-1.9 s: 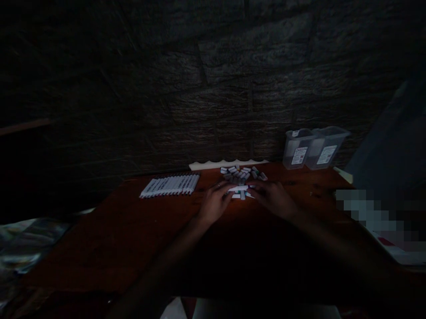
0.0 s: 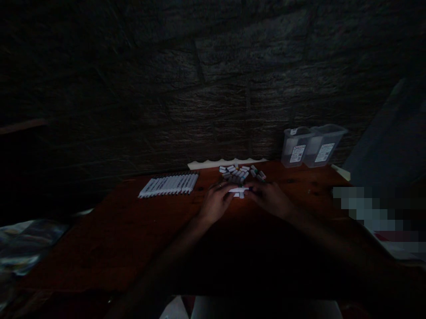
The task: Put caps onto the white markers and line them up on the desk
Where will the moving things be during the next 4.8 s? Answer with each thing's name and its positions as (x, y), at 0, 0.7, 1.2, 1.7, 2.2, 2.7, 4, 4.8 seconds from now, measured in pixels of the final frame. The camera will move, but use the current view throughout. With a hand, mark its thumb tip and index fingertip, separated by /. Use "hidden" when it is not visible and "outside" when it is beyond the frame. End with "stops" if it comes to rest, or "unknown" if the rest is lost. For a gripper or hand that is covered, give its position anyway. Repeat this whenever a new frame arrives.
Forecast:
right hand: (247, 192)/(243, 189) (246, 197)/(243, 195) (246, 197)/(244, 197) (247, 198)/(244, 197) (247, 198)/(244, 198) (247, 199)/(243, 198) (249, 196)/(245, 195) (249, 195)/(246, 194)

